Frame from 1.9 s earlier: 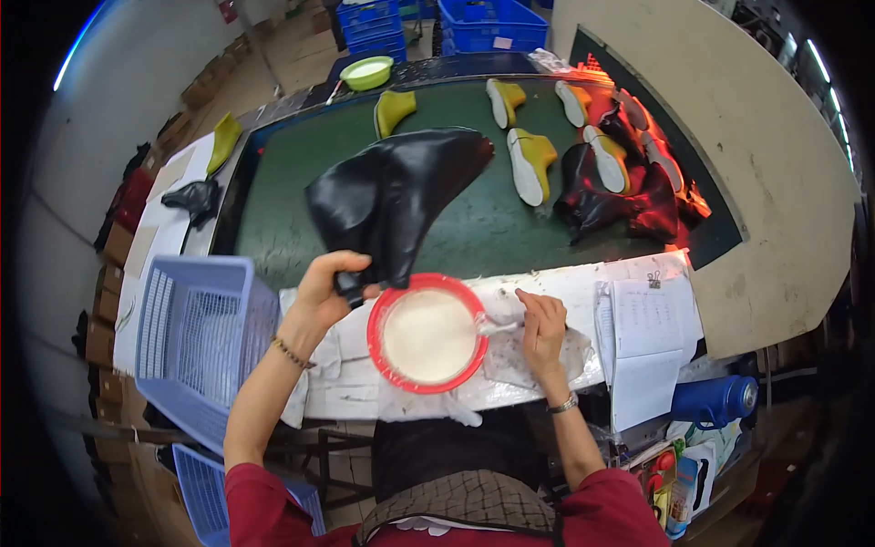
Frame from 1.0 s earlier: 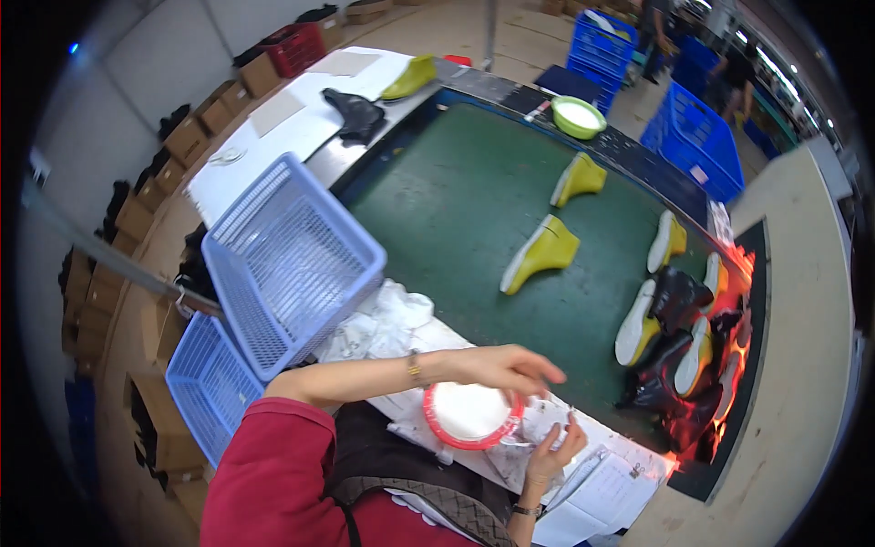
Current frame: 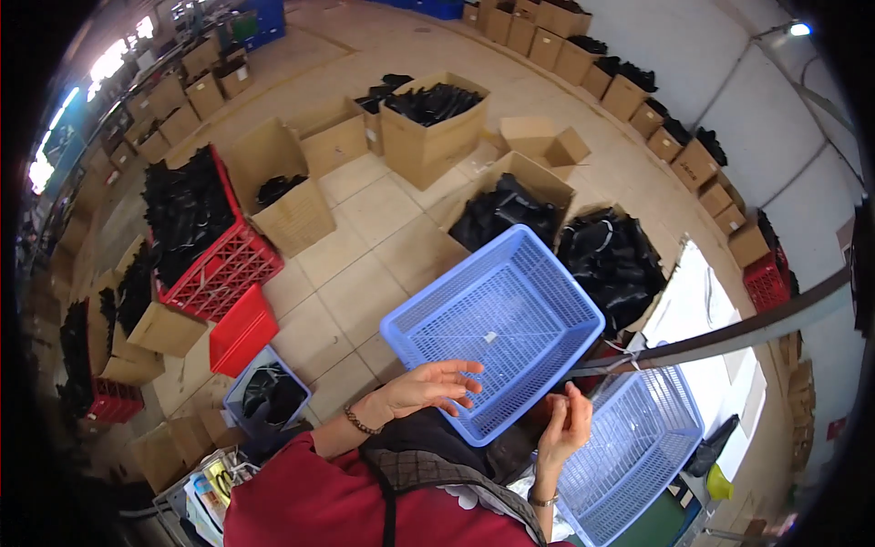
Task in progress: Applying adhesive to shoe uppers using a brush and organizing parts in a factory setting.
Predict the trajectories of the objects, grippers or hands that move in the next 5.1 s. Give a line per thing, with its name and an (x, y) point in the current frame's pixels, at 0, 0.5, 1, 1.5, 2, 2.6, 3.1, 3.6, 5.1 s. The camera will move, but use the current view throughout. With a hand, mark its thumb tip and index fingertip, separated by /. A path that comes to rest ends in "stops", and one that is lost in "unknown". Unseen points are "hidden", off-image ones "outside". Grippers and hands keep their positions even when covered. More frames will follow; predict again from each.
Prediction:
black leather boot upper: hidden hidden hidden hidden hidden (286, 231) (255, 182) (221, 186) (240, 221)
black leather boot upper: hidden hidden hidden hidden hidden (298, 220) (279, 157) (254, 158) (246, 220)
left hand: (464, 392)/(480, 372) (334, 316)/(349, 305) (253, 237)/(259, 236) (246, 177)/(245, 180) (273, 207)/(276, 211) (301, 238)/(295, 242) (253, 196)/(254, 202) (236, 188)/(233, 196) (255, 215)/(250, 235)
right hand: (563, 400)/(569, 386) (367, 303)/(364, 289) (257, 229)/(258, 234) (261, 172)/(260, 177) (302, 195)/(307, 198) (308, 223)/(311, 220) (289, 152)/(289, 154) (280, 151)/(275, 148) (269, 185)/(260, 188)

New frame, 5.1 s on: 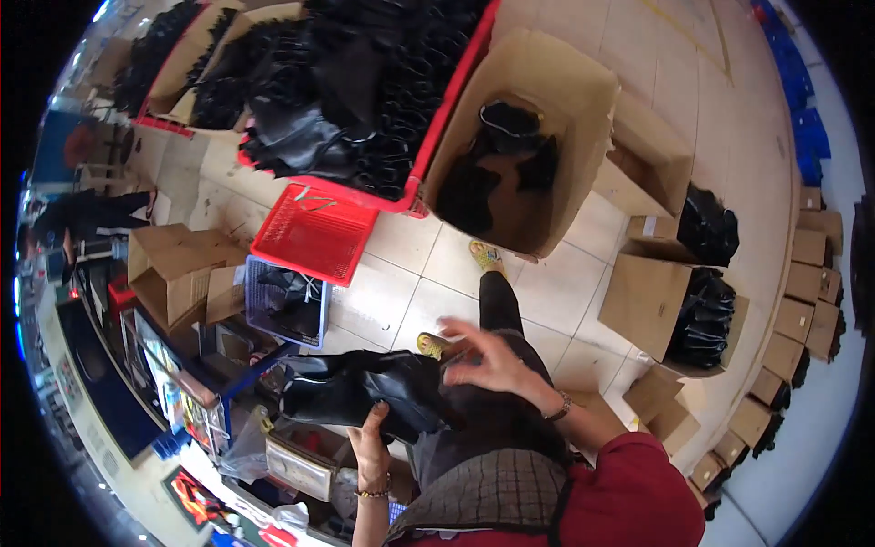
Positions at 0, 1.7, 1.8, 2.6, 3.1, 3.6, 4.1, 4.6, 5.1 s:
black leather boot upper: hidden (334, 309) (256, 415) outside outside outside outside outside outside
black leather boot upper: hidden (393, 227) (250, 343) (292, 546) outside outside stops
black leather boot upper: (358, 397) (397, 442) (370, 471) outside outside outside stops
black leather boot upper: (376, 369) (397, 413) (362, 444) (431, 534) outside outside stops
left hand: (384, 408)/(364, 384) (397, 474)/(384, 464) (359, 510)/(352, 501) outside outside outside outside outside outside
right hand: (452, 368)/(448, 323) (417, 342)/(397, 329) (330, 420)/(294, 421) outside outside outside outside (253, 511)/(254, 515) (241, 509)/(242, 513)

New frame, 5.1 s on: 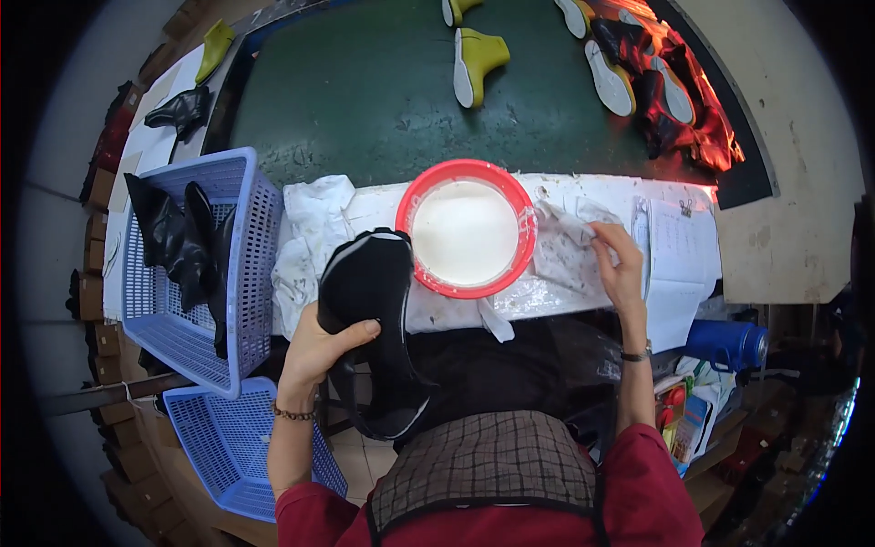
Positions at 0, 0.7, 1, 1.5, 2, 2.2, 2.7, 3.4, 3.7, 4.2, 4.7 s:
white and purple toothbrush: (581, 228) (491, 220) (489, 215) (449, 205) (448, 157) (371, 234) (426, 207) (516, 196) (510, 151) (483, 268) (506, 215)
black leather boot upper: (372, 328) (405, 313) (385, 283) (398, 320) (360, 236) (351, 209) (343, 202) (417, 219) (415, 225) (371, 165) (345, 263)
left hand: (375, 325)/(369, 304) (409, 311)/(404, 280) (385, 273)/(377, 248) (405, 312)/(401, 283) (338, 203)/(332, 184) (327, 163)/(321, 153) (348, 275)/(306, 222) (392, 317)/(376, 256) (397, 329)/(366, 268) (367, 253)/(317, 206) (266, 303)/(269, 264)
right hand: (590, 244)/(588, 229) (512, 227)/(508, 207) (505, 227)/(504, 207) (470, 211)/(465, 194) (439, 223)/(443, 188) (380, 274)/(388, 241) (422, 249)/(421, 210) (533, 209)/(531, 193) (530, 168)/(528, 147) (501, 277)/(497, 257) (527, 219)/(525, 210)

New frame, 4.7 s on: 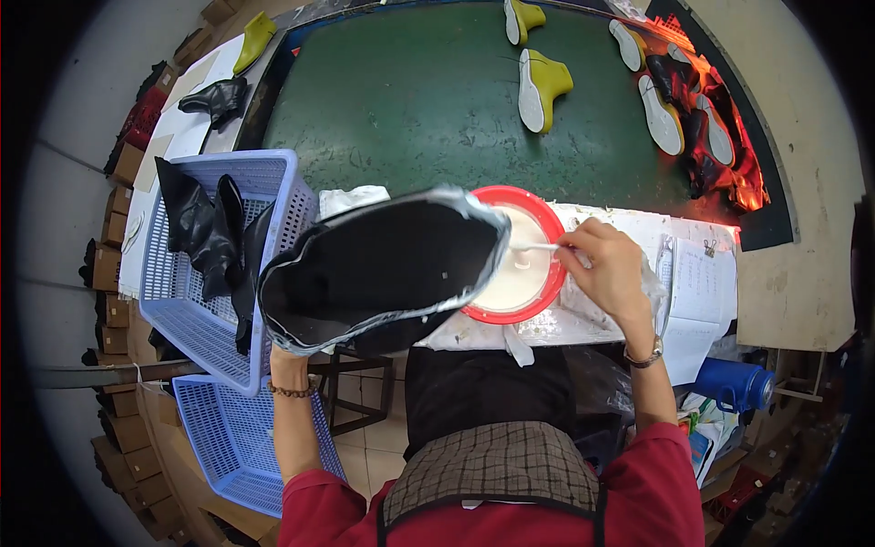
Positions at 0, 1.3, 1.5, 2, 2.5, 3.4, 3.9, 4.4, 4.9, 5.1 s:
white and purple toothbrush: (550, 248) (479, 242) (581, 161) (643, 221) (652, 219) (667, 264) (623, 238) (560, 246) (569, 257) (576, 253)
black leather boot upper: (383, 273) (502, 326) (483, 262) (587, 86) (591, 43) stops
black leather boot upper: (185, 208) (185, 208) (185, 208) (185, 208) (185, 208) (183, 204) (131, 174) (369, 273) (373, 281) (396, 331)
left hand: (299, 306)/(305, 265) (424, 370)/(462, 327) (415, 323)/(446, 299) (593, 110)/(593, 109) (549, 118)/(566, 87) (185, 225)/(170, 241) (128, 264)/(112, 258) (381, 298)/(339, 261) (383, 279)/(347, 225) (394, 303)/(394, 280)
right hand: (567, 252)/(567, 243) (509, 235)/(496, 219) (591, 180)/(584, 172) (638, 235)/(636, 229) (647, 226)/(644, 221) (675, 262)/(668, 254) (629, 248)/(625, 241) (577, 252)/(577, 243) (577, 271)/(579, 261) (580, 265)/(580, 250)

